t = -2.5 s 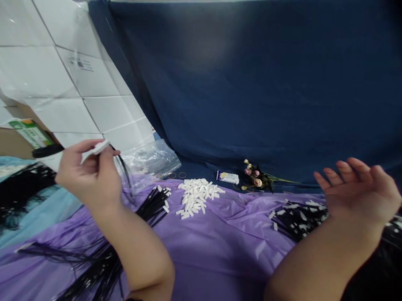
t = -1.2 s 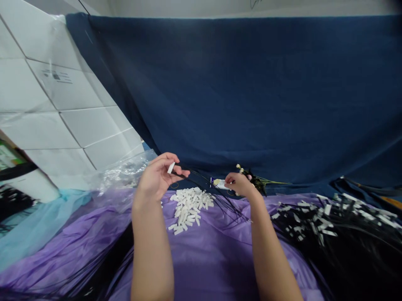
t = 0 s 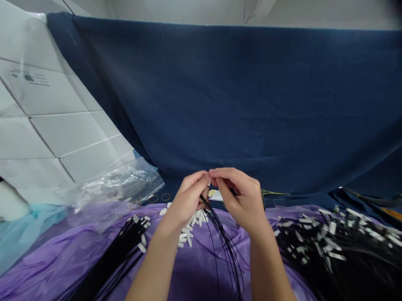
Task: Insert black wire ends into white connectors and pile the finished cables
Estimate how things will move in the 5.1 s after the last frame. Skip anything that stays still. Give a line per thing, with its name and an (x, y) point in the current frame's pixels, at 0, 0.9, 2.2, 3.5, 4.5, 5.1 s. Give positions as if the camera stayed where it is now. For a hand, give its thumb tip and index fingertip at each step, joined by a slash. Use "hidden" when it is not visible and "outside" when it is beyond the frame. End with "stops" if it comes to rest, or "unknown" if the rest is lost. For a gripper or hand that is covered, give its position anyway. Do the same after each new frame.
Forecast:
black wire bundle with white end plug: (215, 219) (198, 197) (203, 222) (202, 228) (201, 233) (206, 226)
small white connector: (209, 176) (191, 170) (191, 170) (200, 179) (207, 181) (198, 172)
left hand: (214, 173)/(210, 186) (194, 165)/(200, 176) (194, 165)/(198, 178) (201, 173)/(205, 190) (209, 178)/(206, 199) (201, 168)/(203, 185)
right hand: (220, 180)/(209, 176) (203, 195)/(201, 200) (236, 162)/(229, 161) (228, 186)/(228, 193) (221, 189)/(214, 189) (223, 183)/(220, 172)

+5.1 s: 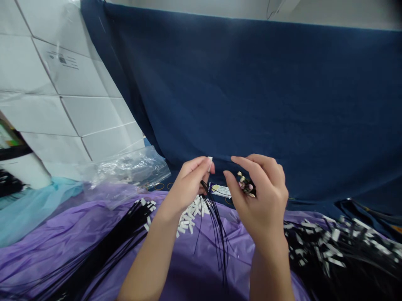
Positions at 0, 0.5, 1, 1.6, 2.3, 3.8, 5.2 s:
black wire bundle with white end plug: (214, 211) (211, 194) (209, 197) (205, 205) (203, 204) (208, 206) (214, 210)
small white connector: (210, 161) (201, 156) (205, 156) (203, 158) (200, 159) (210, 160) (225, 167)
left hand: (214, 157)/(213, 173) (204, 152)/(206, 166) (206, 154)/(208, 168) (206, 156)/(206, 170) (203, 154)/(202, 166) (212, 156)/(215, 170) (227, 169)/(227, 183)
right hand: (234, 173)/(233, 162) (209, 184)/(206, 188) (210, 183)/(207, 188) (207, 188)/(203, 184) (282, 152)/(274, 157) (237, 169)/(235, 177) (235, 173)/(232, 180)

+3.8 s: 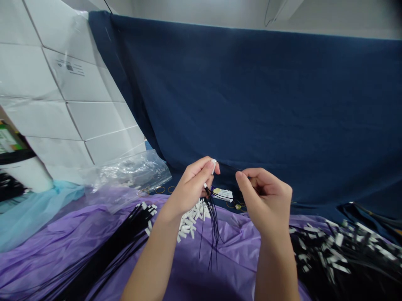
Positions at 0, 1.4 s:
small white connector: (213, 164) (227, 171)
left hand: (215, 160)/(218, 174) (230, 174)/(230, 188)

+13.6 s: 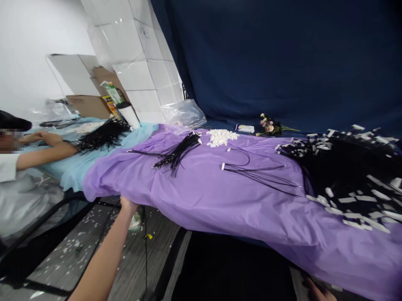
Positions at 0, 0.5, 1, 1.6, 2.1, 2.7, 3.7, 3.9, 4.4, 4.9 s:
black wire bundle with white end plug: (251, 173) (251, 173) (251, 173) (241, 169) (243, 168) (245, 195) (250, 208) (249, 209) (251, 212) (251, 218)
small white connector: (229, 150) (229, 150) (229, 150) (229, 150) (227, 157) (224, 170) (229, 175) (230, 178) (233, 181) (234, 185)
left hand: (134, 180)/(134, 178) (135, 190)/(138, 186) unknown

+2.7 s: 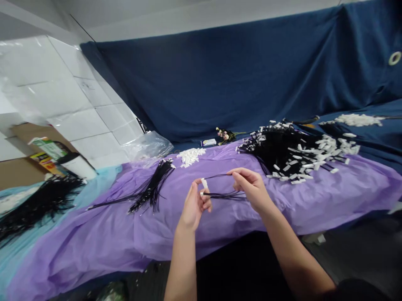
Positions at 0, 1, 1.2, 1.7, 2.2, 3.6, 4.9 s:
black wire bundle with white end plug: (226, 196) (232, 202) (231, 204) (234, 206) (237, 211) (240, 206) (244, 221)
small white connector: (204, 183) (209, 185) (210, 187) (213, 189) (216, 192) (208, 189) (227, 201)
left hand: (196, 181)/(204, 183) (210, 181)/(214, 186) (211, 183)/(216, 187) (216, 184)/(218, 190) (222, 185)/(221, 192) (219, 187)/(217, 191) (233, 198)/(234, 209)
right hand: (233, 173)/(227, 175) (238, 206)/(234, 203) (238, 205)/(234, 203) (238, 199)/(234, 199) (236, 194)/(235, 197) (316, 191)/(318, 173) (244, 203)/(242, 205)

